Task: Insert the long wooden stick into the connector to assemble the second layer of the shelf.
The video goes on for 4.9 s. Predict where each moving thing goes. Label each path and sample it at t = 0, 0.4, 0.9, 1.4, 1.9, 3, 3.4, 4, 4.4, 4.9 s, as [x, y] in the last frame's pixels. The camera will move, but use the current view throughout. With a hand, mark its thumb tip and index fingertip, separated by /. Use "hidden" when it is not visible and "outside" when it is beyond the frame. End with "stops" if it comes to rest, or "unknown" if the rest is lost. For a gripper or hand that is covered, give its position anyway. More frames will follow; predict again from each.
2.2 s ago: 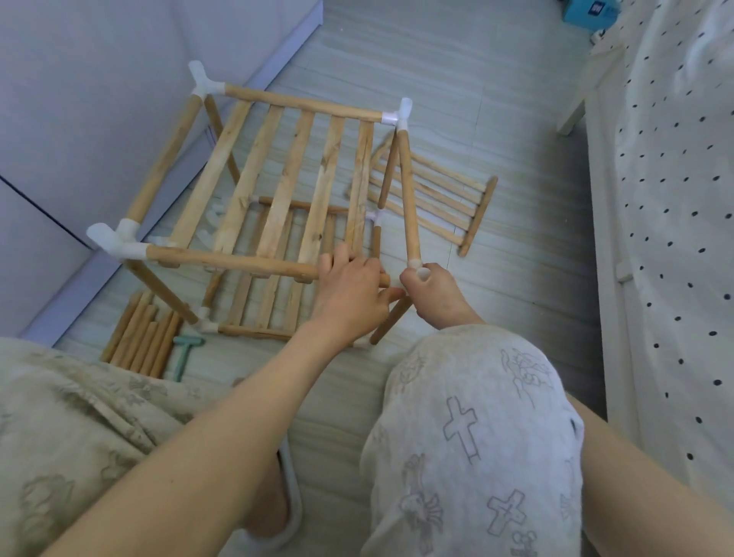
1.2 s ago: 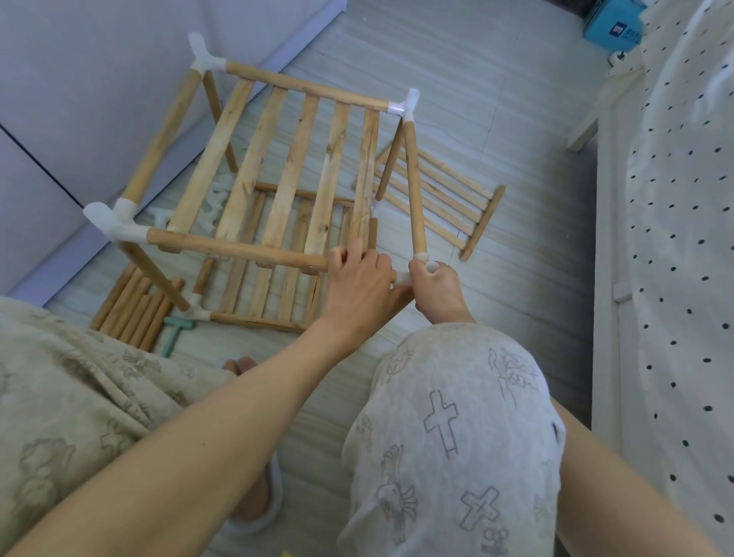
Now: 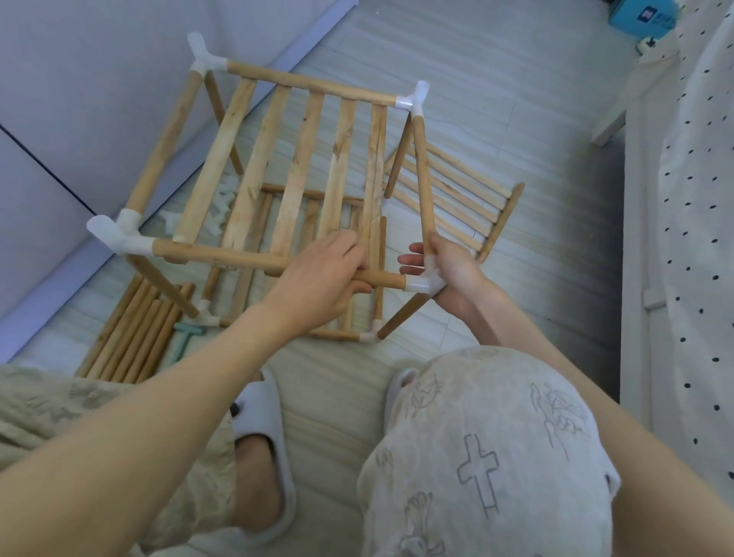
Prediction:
wooden slatted shelf frame: [292, 193] [309, 197] [343, 211] [334, 212] [338, 211] [337, 210] [354, 218] [349, 231] [358, 229] [363, 200]
left hand: [371, 283]/[358, 271] [392, 288]/[384, 277] [433, 277]/[430, 270] [250, 168]/[233, 149] [218, 181]/[212, 198] [215, 192]/[212, 208] [232, 186]/[229, 216] [223, 222]/[228, 248] [235, 196]/[240, 218] [256, 161]/[255, 182]
right hand: [427, 230]/[409, 251] [442, 241]/[426, 251] [471, 250]/[462, 260] [447, 261]/[444, 280] [456, 223]/[454, 232] [456, 224]/[449, 239] [473, 219]/[465, 244] [473, 223]/[469, 248] [476, 234]/[472, 261] [470, 197]/[468, 220]

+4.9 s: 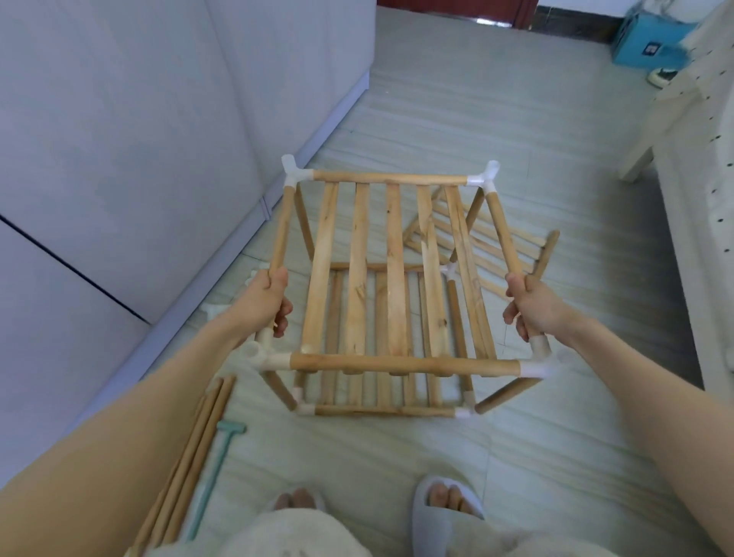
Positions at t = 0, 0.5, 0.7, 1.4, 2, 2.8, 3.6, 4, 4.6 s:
short wooden stick: hidden hidden hidden hidden hidden hidden [195, 424] [167, 420] [222, 238]
short wooden stick: hidden hidden hidden hidden hidden hidden [207, 424] [183, 407] [242, 185]
short wooden stick: hidden hidden hidden hidden hidden hidden [202, 423] [169, 400] [189, 141]
short wooden stick: hidden hidden hidden hidden hidden hidden [208, 426] [174, 408] [224, 138]
white three-way plastic connector: hidden hidden [232, 316] [257, 320] [230, 348] [261, 357] stops
left hand: [288, 265]/[289, 281] [234, 297]/[249, 295] [200, 360]/[212, 350] [253, 327]/[251, 318] [233, 349]/[224, 341] [213, 409]/[189, 402] [213, 435]/[186, 424] [185, 376]/[176, 371] [198, 94]/[229, 85]
right hand: [506, 272]/[506, 293] [414, 299]/[419, 269] [315, 297]/[317, 264] [290, 262]/[287, 225] [292, 259]/[286, 224] [298, 259]/[289, 225] [302, 260]/[289, 224] [304, 267]/[293, 237] [210, 299]/[208, 284]

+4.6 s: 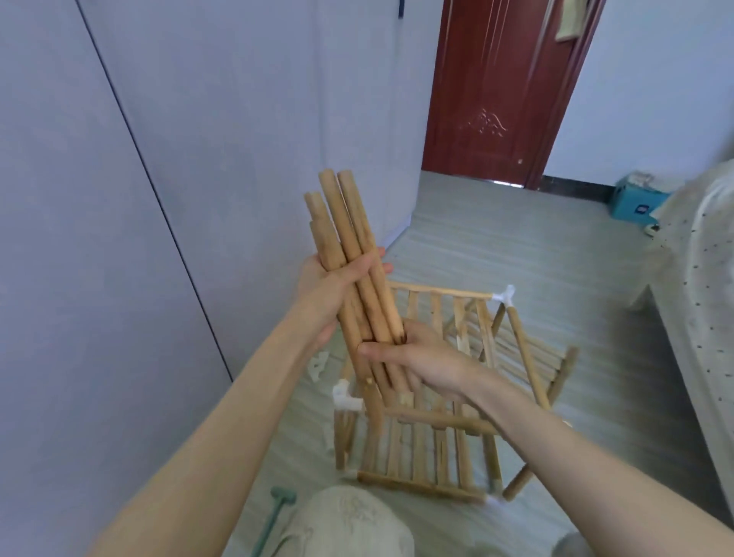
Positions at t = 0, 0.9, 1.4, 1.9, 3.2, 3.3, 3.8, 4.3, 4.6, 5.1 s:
wooden slatted shelf frame: [442, 385] [442, 385] [442, 385] [442, 385] [442, 385] [442, 385] [435, 350] [443, 365] [431, 361] [424, 352]
short wooden stick: [347, 322] [323, 344] [359, 333] [354, 341] [413, 263] stops
short wooden stick: [350, 293] [416, 285] [419, 282] [473, 279] [647, 366] [647, 368] [404, 254] stops
short wooden stick: [361, 276] [426, 268] [432, 267] [488, 265] [592, 349] [585, 352] [634, 359] [522, 342] [474, 380] [621, 347]
short wooden stick: [376, 276] [439, 262] [448, 272] [506, 269] [596, 364] [593, 368] [619, 376] [522, 355] [471, 385] [624, 362]
left hand: [371, 259]/[377, 253] [290, 268]/[294, 298] [361, 283]/[350, 310] [359, 308]/[352, 336] [433, 417]/[429, 398] [428, 414]/[428, 399] [436, 437]/[454, 394] [433, 450]/[438, 412] [368, 413]/[358, 376] [425, 421]/[432, 377]
right hand: [357, 349]/[354, 342] [419, 330]/[417, 327] [416, 323]/[413, 321] [467, 317]/[456, 314] [577, 407]/[577, 410] [575, 409]/[575, 410] [576, 420]/[571, 419] [527, 402]/[523, 402] [496, 422]/[489, 409] [577, 360]/[557, 364]

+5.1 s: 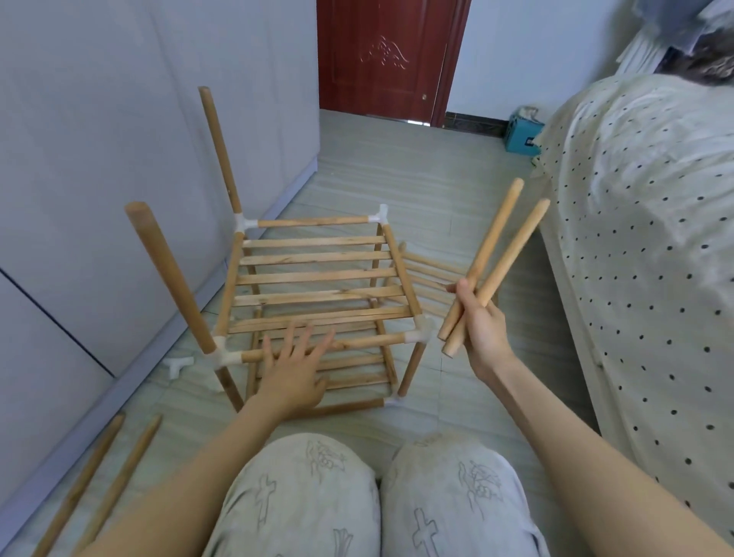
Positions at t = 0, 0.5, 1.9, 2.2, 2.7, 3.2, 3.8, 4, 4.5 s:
wooden slatted shelf frame: [321, 299] [322, 299] [324, 287] [330, 285] [335, 302] [331, 297] stops
short wooden stick: [482, 257] [491, 255] [406, 290] [397, 287] [204, 257] stops
short wooden stick: [498, 276] [480, 252] [363, 308] [388, 295] [524, 298] [522, 283] [512, 269] [532, 242] [493, 237]
left hand: [327, 368]/[331, 322] [331, 372]/[336, 329] [321, 356]/[330, 331] [338, 367]/[348, 329] [324, 377]/[312, 354] [271, 351]/[255, 352] [324, 359]/[333, 318] [325, 370]/[328, 319] [327, 373]/[332, 320]
right hand: [458, 281]/[443, 289] [442, 299]/[441, 306] [381, 340]/[394, 334] [384, 338]/[387, 340] [468, 308]/[452, 341] [458, 285]/[467, 281] [452, 287]/[456, 297] [463, 270]/[468, 288] [448, 281]/[456, 290]

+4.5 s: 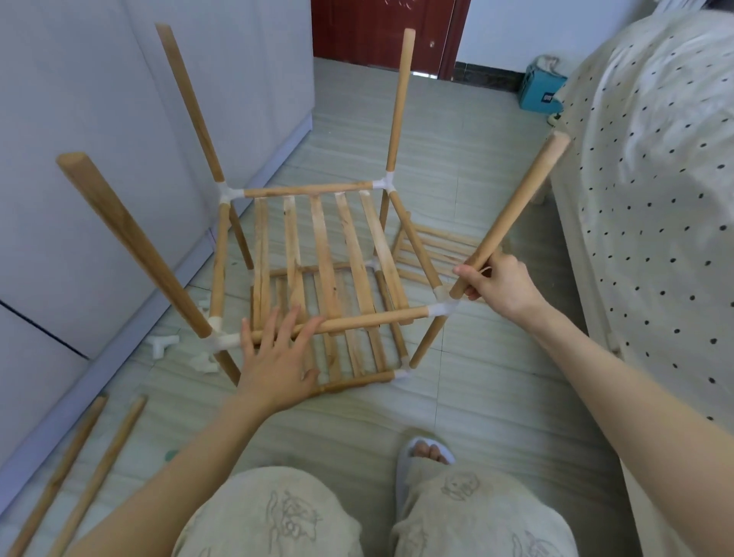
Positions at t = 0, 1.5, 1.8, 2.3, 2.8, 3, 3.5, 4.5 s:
wooden slatted shelf frame: [323, 276] [347, 278] stops
short wooden stick: [510, 215] [529, 247] [519, 254] stops
white three-way plastic connector: [204, 363] [204, 363] [204, 363] [204, 363] [214, 380] [179, 326] [33, 158] [144, 118]
left hand: [317, 363]/[322, 307] [274, 364]/[284, 312] [250, 382]/[267, 347] [184, 386]/[176, 354] [213, 383]/[206, 379] [189, 328]/[175, 335] outside [146, 77]/[163, 59]
right hand: [454, 265]/[464, 275] [459, 316]/[472, 341] [351, 325]/[377, 339] [256, 299]/[258, 281] [259, 298]/[258, 289] [258, 303]/[261, 292] [143, 207]/[143, 186] [153, 203]/[144, 182]

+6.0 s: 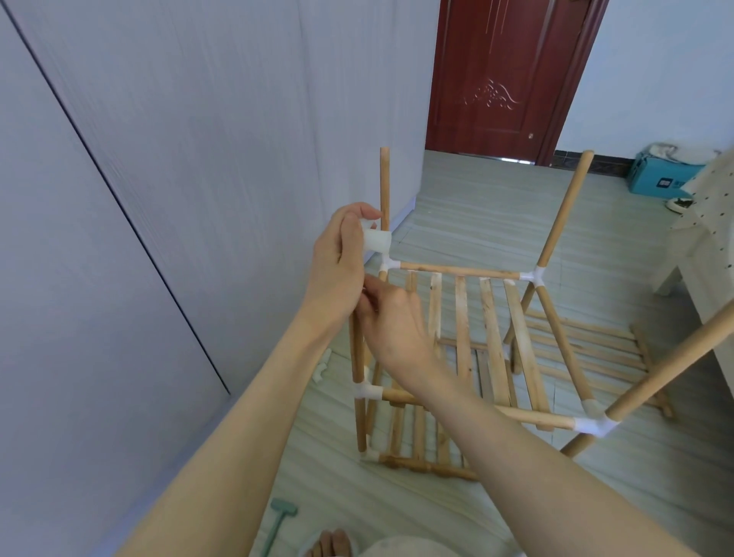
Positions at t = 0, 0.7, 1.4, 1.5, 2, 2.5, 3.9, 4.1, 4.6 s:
long wooden stick: [225, 494] [225, 494] [225, 494] [225, 494] [225, 494] [209, 523] [408, 294] [494, 299] [534, 263]
left hand: [349, 216]/[379, 217] [367, 236]/[383, 200] [371, 236]/[371, 194] [356, 253]/[349, 210] [225, 518]/[226, 492] [209, 538]/[205, 504] [316, 335]/[307, 309] [406, 301]/[391, 270] [346, 213]/[358, 207]
right hand: [356, 285]/[344, 289] [345, 299]/[348, 310] [349, 298]/[351, 312] [353, 328]/[357, 339] [303, 439]/[298, 419] [315, 479]/[313, 456] [457, 305]/[447, 289] [421, 305]/[425, 284] [490, 250]/[489, 253]

